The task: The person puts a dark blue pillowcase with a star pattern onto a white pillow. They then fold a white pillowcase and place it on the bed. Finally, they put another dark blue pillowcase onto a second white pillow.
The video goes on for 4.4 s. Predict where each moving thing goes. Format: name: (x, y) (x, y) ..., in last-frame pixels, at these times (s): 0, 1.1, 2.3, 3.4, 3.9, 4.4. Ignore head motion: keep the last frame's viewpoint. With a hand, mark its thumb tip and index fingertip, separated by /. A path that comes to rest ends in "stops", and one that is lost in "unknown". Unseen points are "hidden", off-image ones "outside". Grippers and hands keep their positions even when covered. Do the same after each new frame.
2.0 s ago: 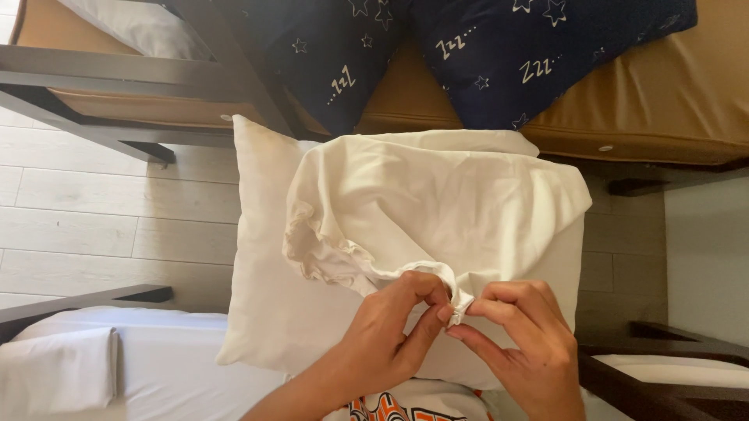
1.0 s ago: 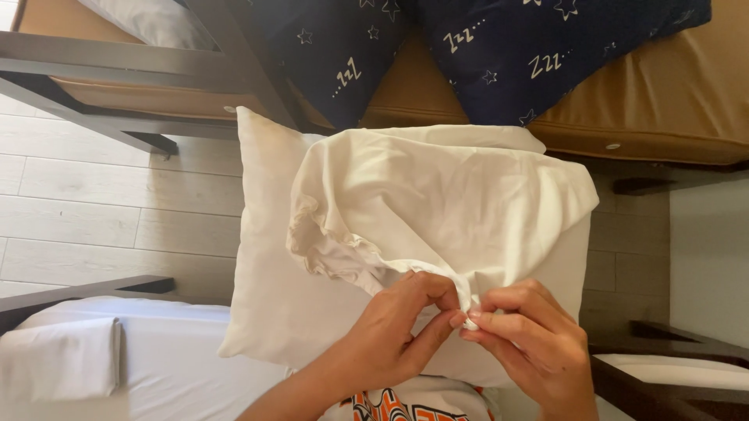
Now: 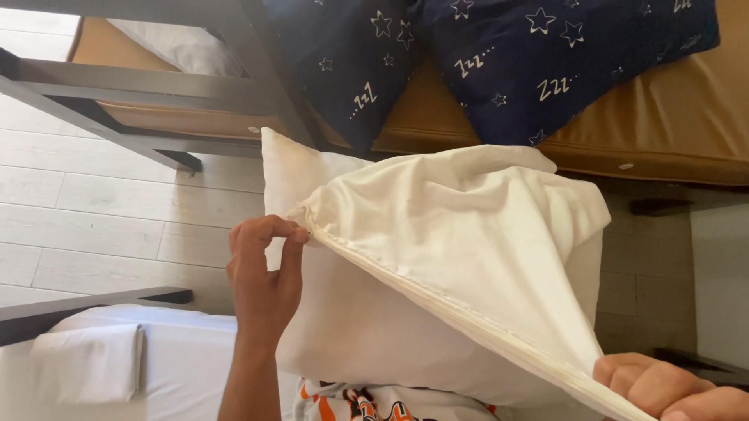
white pillowcase: (474, 246) (474, 255) (469, 251) (471, 249) (466, 251) (458, 261)
left hand: (304, 231)/(292, 231) (353, 283)/(353, 264) (315, 265)/(311, 269) (356, 305)/(364, 291) (294, 253)/(292, 248) (466, 370)/(478, 356)
right hand: outside (352, 331)/(372, 302) (365, 323)/(377, 320) (361, 337)/(371, 328) (359, 336)/(366, 328) (613, 178)/(617, 181)

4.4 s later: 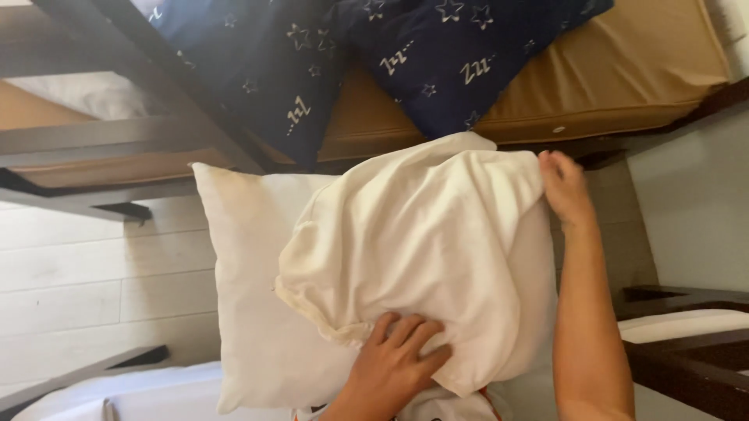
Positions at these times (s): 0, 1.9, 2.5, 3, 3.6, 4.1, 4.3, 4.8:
white pillowcase: (415, 257) (414, 231) (401, 237) (318, 244) (355, 119) (405, 222) (416, 231) (417, 220)
left hand: (435, 363)/(445, 346) (193, 360)/(124, 376) (211, 321)/(196, 296) (254, 332)/(266, 331) (161, 88)/(183, 67) (352, 336)/(312, 306) (422, 344)/(397, 305) (328, 197)/(329, 180)
right hand: (542, 155)/(547, 156) (699, 300)/(701, 265) (601, 216)/(589, 207) (276, 347)/(243, 331) (545, 135)/(533, 90) (526, 352)/(547, 275) (413, 370)/(413, 319) (489, 287)/(491, 279)

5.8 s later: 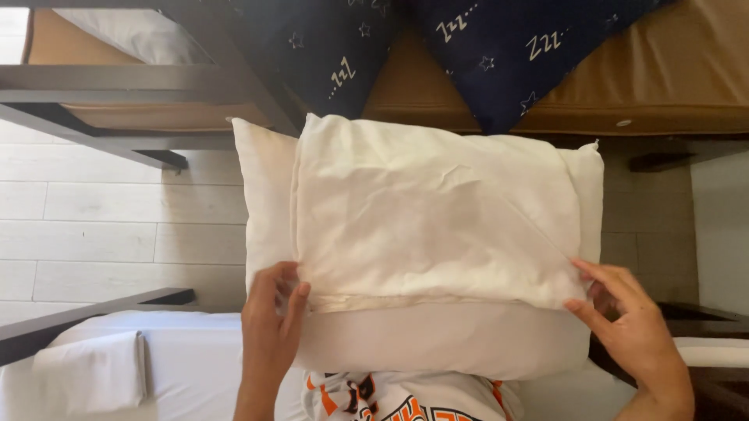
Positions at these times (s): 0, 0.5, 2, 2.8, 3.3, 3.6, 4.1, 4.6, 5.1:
left hand: (308, 284)/(297, 271) (306, 278)/(287, 259) (306, 321)/(312, 304) (325, 132)/(314, 141) (307, 128)/(308, 115) (302, 125)/(298, 100) (298, 120)/(302, 120) (301, 108)/(310, 115) (300, 110)/(301, 109)
right hand: (565, 309)/(572, 264) (564, 291)/(576, 275) (594, 302)/(593, 286) (545, 144)/(546, 146) (542, 142)/(546, 146) (524, 144)/(528, 158) (545, 131)/(543, 129) (540, 123)/(535, 121) (525, 113)/(524, 118)

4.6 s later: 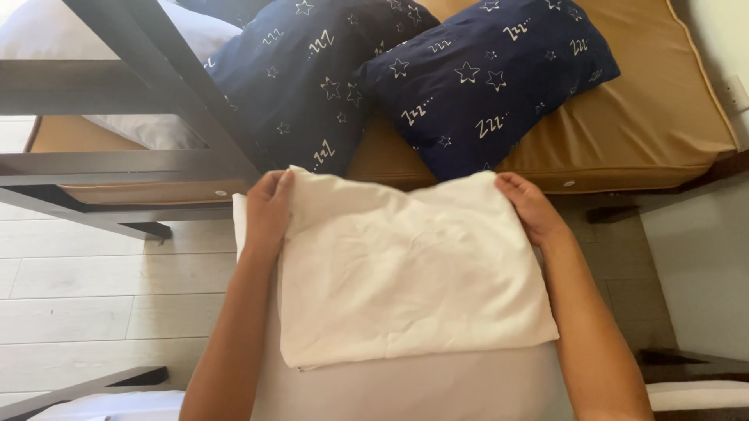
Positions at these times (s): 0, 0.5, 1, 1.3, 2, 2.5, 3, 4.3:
white pillowcase: (412, 271) (410, 260) (418, 248) (423, 282) (418, 286) (416, 297) (424, 295) (423, 290)
left hand: (289, 174)/(297, 180) (288, 176)/(288, 175) (255, 198)/(262, 190) (282, 339)/(277, 350) (297, 316)/(271, 300) (337, 286)/(301, 256) (299, 263)/(295, 277) (296, 306)/(266, 268)
right hand: (497, 181)/(493, 179) (483, 173)/(484, 177) (581, 185)/(588, 169) (594, 331)/(581, 315) (560, 292)/(569, 275) (493, 258)/(500, 232) (541, 254)/(545, 257) (540, 268)/(555, 249)

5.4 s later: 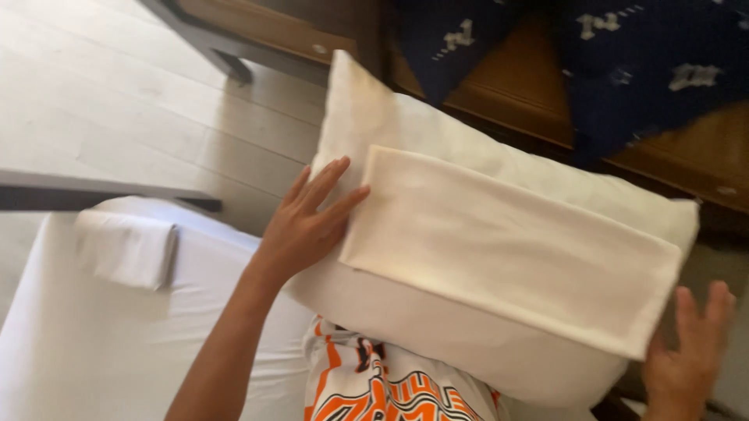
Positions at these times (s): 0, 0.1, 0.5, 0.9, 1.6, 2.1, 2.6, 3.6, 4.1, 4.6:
white pillowcase: (509, 249) (501, 248) (515, 263) (503, 262) (509, 265) (511, 261) (514, 260) (508, 256) (497, 254) (462, 240)
left hand: (345, 215)/(368, 187) (345, 228)/(389, 203) (374, 236)/(393, 222) (384, 198)/(369, 186) (380, 166)/(363, 164) (391, 163)/(382, 149) (481, 233)/(502, 200) (572, 323)/(579, 272) (611, 284)/(651, 244) (534, 242)/(514, 191)
right hand: (652, 317)/(680, 288) (625, 313)/(654, 289) (625, 332)/(641, 319) (656, 286)/(672, 269) (702, 271)/(700, 270) (693, 256)/(680, 274) (589, 260)/(587, 234) (657, 356)/(661, 350) (616, 331)/(619, 297) (468, 316)/(474, 266)

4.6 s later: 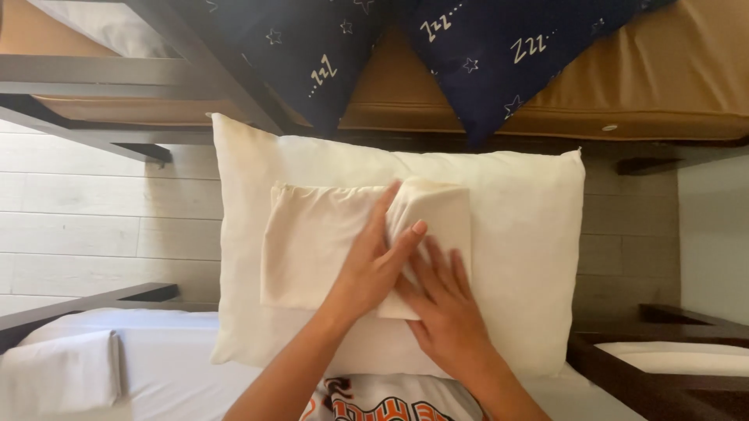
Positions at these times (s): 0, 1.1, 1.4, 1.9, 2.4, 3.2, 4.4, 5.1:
white pillowcase: (369, 246) (359, 246) (357, 248) (317, 241) (297, 241) (320, 261) (202, 306) (40, 361)
left hand: (419, 230)/(400, 186) (445, 259)/(431, 205) (444, 317)/(433, 248) (326, 290)/(348, 279) (254, 291)/(240, 272) (287, 262)/(299, 228) (108, 321)/(156, 292) (11, 396)/(16, 403)
right hand: (406, 313)/(392, 265) (403, 329)/(401, 298) (459, 273)/(478, 233) (404, 293)/(402, 241) (290, 314)/(278, 253) (372, 227)/(345, 209) (237, 315)/(233, 284) (191, 328)/(176, 295)

